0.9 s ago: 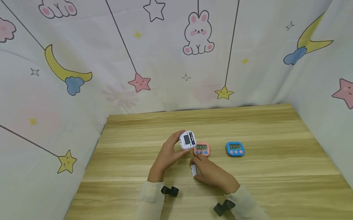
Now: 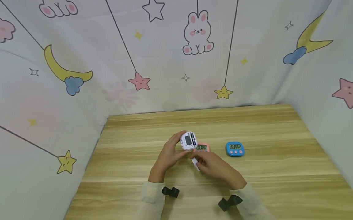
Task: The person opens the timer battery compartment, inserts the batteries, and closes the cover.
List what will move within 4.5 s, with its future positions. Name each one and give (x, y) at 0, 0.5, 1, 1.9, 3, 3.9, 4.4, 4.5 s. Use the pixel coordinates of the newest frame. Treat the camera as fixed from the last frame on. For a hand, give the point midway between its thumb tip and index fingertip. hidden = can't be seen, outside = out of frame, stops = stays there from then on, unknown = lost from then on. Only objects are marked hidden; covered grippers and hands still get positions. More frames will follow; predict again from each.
white digital timer: (189, 141) (194, 144) (199, 146) (200, 147) (199, 145) (198, 145) (196, 144) (196, 143)
small white battery cover: (196, 164) (204, 151) (206, 145) (206, 147) (205, 145) (204, 145) hidden hidden
left hand: (185, 141) (190, 143) (195, 146) unknown
right hand: (190, 160) (199, 145) (203, 140) (202, 142) (202, 140) (201, 140) (198, 143) (198, 143)

